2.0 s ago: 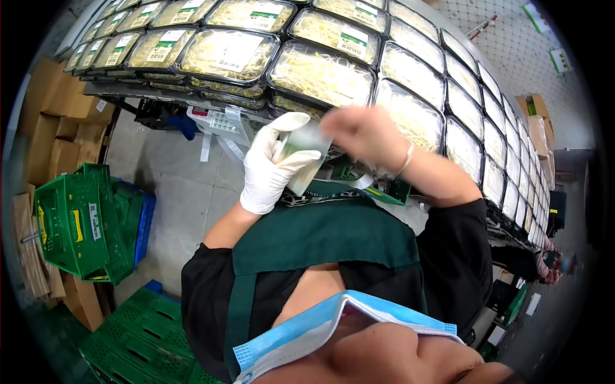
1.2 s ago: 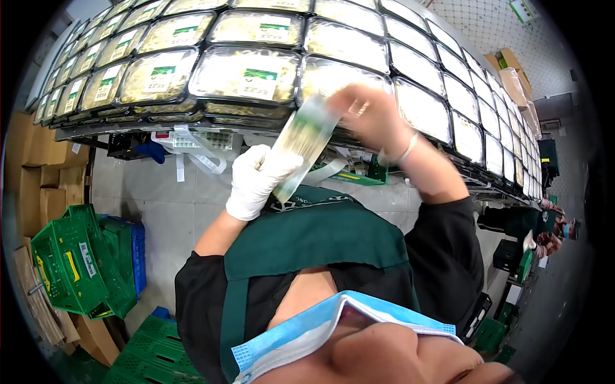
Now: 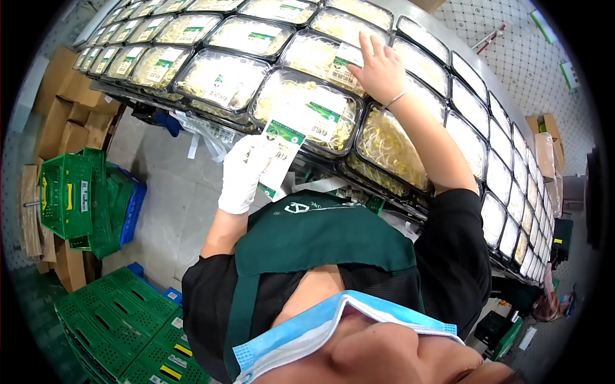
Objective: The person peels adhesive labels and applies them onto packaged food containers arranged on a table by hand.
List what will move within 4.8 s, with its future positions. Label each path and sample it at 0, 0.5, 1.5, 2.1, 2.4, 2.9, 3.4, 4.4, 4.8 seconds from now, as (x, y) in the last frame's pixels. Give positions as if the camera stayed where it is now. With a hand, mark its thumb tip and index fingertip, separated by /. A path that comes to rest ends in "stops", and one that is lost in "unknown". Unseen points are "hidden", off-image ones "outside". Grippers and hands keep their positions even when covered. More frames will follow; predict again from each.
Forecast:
strip of green and white labels: (279, 154) (307, 142) (334, 141) (355, 125) (331, 128) (400, 139) (389, 133) (401, 159) (415, 212)
green and white label: hidden (321, 99) (368, 37) stops
green and white label: hidden hidden hidden (350, 22) (369, 11) (378, 14) (378, 14) (378, 14) hidden
green and white label: hidden hidden hidden hidden hidden hidden (432, 43) (443, 51) (443, 51)
left hand: (270, 149)/(272, 144) (310, 131)/(310, 128) (332, 128)/(330, 127) (344, 122)/(338, 119) (321, 133)/(317, 132) (390, 115)/(389, 112) (384, 140)/(381, 135) (396, 174)/(394, 163) (412, 201)/(407, 195)
right hand: (351, 66)/(362, 40) (343, 92)/(337, 83) (378, 5)/(376, 5) (370, 16)/(363, 13) (371, 12)/outside (408, 121)/(405, 111) (436, 43)/(443, 34) (439, 86)/(439, 66) (427, 208)/(423, 200)

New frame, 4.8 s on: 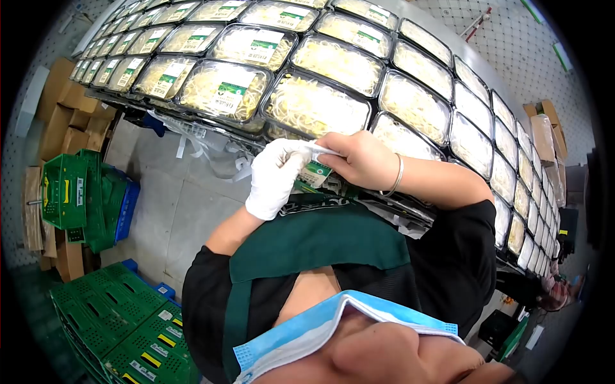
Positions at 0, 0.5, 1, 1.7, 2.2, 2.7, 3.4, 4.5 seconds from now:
strip of green and white labels: (313, 168) (279, 195) (285, 245) (299, 257) (394, 248) (395, 259) (397, 211) (408, 200)
green and white label: hidden hidden (299, 202) (338, 115) stops
green and white label: hidden hidden hidden (325, 241) (404, 213) (415, 169) (415, 169) hidden
green and white label: hidden hidden hidden hidden hidden hidden (442, 128) (471, 133)
left hand: (307, 155)/(305, 151) (271, 208)/(271, 197) (278, 238)/(276, 236) (288, 245)/(286, 249) (394, 236)/(384, 240) (385, 243)/(383, 233) (391, 217)/(388, 206) (408, 194)/(402, 174)
right hand: (324, 161)/(319, 152) (358, 65)/(371, 44) (308, 196)/(317, 186) (347, 278)/(343, 241) (428, 219)/(435, 210) (430, 250)/(429, 230) (440, 129)/(448, 111) (456, 181)/(451, 164)

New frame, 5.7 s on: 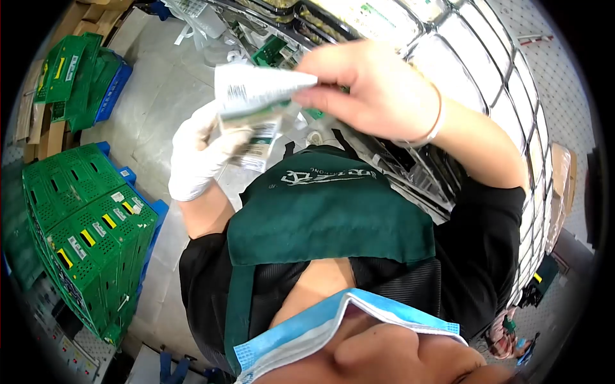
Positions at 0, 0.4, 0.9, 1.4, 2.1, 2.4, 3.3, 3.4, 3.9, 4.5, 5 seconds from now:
strip of green and white labels: (255, 134) (310, 234) (356, 215) (434, 202) (447, 160) (498, 159) (480, 127) (492, 143) (467, 124) (494, 146) (459, 119)
green and white label: hidden hidden (480, 118) (462, 105) stops
left hand: (246, 134)/(244, 99) (305, 226)/(310, 198) (336, 208)/(339, 202) (434, 182)/(437, 170) (442, 151)/(440, 148) (498, 182)/(506, 144) (470, 133)/(471, 120) (489, 139)/(489, 128) (463, 112)/(459, 102) (494, 130)/(492, 117) (458, 118)/(454, 113)
right hand: (305, 98)/(307, 89) (326, 244)/(333, 236) (492, 113)/(505, 102) (454, 201)/(459, 189) (498, 160)/(497, 133) (502, 152)/(501, 142) (523, 115)/(511, 101) (504, 136)/(507, 121) (498, 131)/(488, 111) (502, 140)/(499, 135) (501, 33)/(508, 28)

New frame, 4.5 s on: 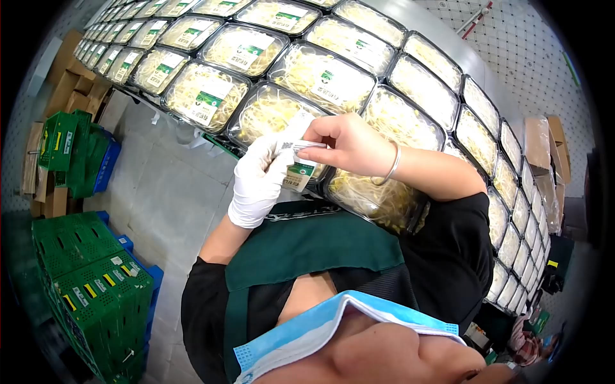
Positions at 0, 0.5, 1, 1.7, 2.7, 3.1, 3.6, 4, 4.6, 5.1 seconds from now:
strip of green and white labels: (300, 168) (276, 157) (328, 181) (297, 173) (354, 220) (399, 234) (372, 278) (382, 275) (372, 264) (353, 277)
green and white label: hidden hidden hidden (447, 68) (455, 79) (459, 85) (459, 85) (459, 85) (459, 85) hidden
left hand: (291, 151)/(290, 139) (269, 157)/(267, 155) (323, 162)/(324, 160) (296, 183)/(296, 169) (347, 228)/(345, 219) (391, 245)/(385, 226) (372, 256)/(372, 254) (375, 266)/(374, 259) (362, 266)/(361, 256) (347, 287)/(345, 278)
right hand: (304, 157)/(312, 151) (385, 27)/(393, 16) (345, 171)/(341, 157) (442, 70)/(454, 53) (459, 95)/(467, 85) (438, 218)/(430, 200) (425, 189)/(427, 182) (390, 272)/(394, 264) (411, 198)/(413, 175) (418, 212)/(425, 203)

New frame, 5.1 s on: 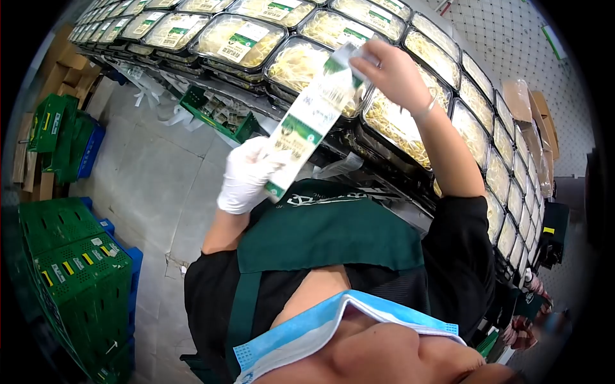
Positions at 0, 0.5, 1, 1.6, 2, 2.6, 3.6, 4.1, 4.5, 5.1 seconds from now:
strip of green and white labels: (293, 146) (292, 175) (359, 185) (403, 189) (376, 172) (423, 155) (405, 164) (403, 213) (397, 257) (443, 270)
green and white label: (341, 75) (331, 83) (331, 83) (331, 83) (331, 83) (331, 83) (331, 83) (331, 83) hidden hidden
green and white label: hidden (309, 154) (412, 133) (404, 129) (404, 129) (404, 129) (404, 129) (404, 129) hidden hidden
green and white label: hidden hidden hidden (441, 104) (432, 91) (432, 91) (432, 91) (432, 91) hidden hidden
green and white label: hidden hidden hidden hidden hidden (442, 99) (443, 64) (443, 64) hidden hidden
left hand: (287, 156)/(284, 149) (289, 172)/(291, 160) (347, 191)/(349, 185) (394, 191)/(391, 185) (366, 181)/(367, 165) (427, 156)/(420, 150) (401, 176)/(394, 173) (282, 308)/(278, 306) (391, 256)/(391, 243) (439, 258)/(442, 255)
right hand: (351, 62)/(361, 61) (325, 166)/(326, 152) (421, 134)/(438, 118) (456, 104)/(458, 98) (422, 148)/(425, 123) (459, 98)/(461, 94) (460, 37)/(463, 28) (455, 50)/(461, 35) (429, 246)/(432, 230) (453, 272)/(454, 258)

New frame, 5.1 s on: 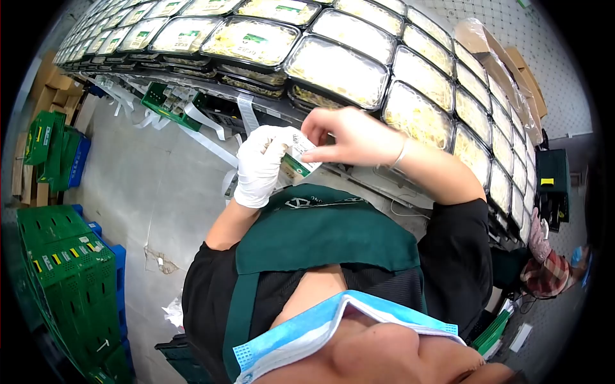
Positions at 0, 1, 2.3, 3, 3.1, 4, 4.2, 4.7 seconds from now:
strip of green and white labels: (298, 158) (339, 131) (348, 75) (378, 71) (369, 73) (371, 92) (411, 114) (422, 131)
green and white label: hidden hidden hidden (381, 37) outside (391, 0) stops
left hand: (284, 140)/(288, 136) (322, 129)/(322, 115) (337, 76)/(336, 72) (380, 60)/(371, 58) (366, 62)/(360, 61) (359, 87)/(359, 61) (398, 103)/(395, 102) (418, 141)/(410, 128)
right hand: (311, 157)/(312, 139) (369, 114)/(368, 101) (382, 7)/(386, 2) (387, 26)/(389, 25) outside (384, 83)/(387, 75) (425, 93)/(426, 88) (441, 30)/(449, 20)

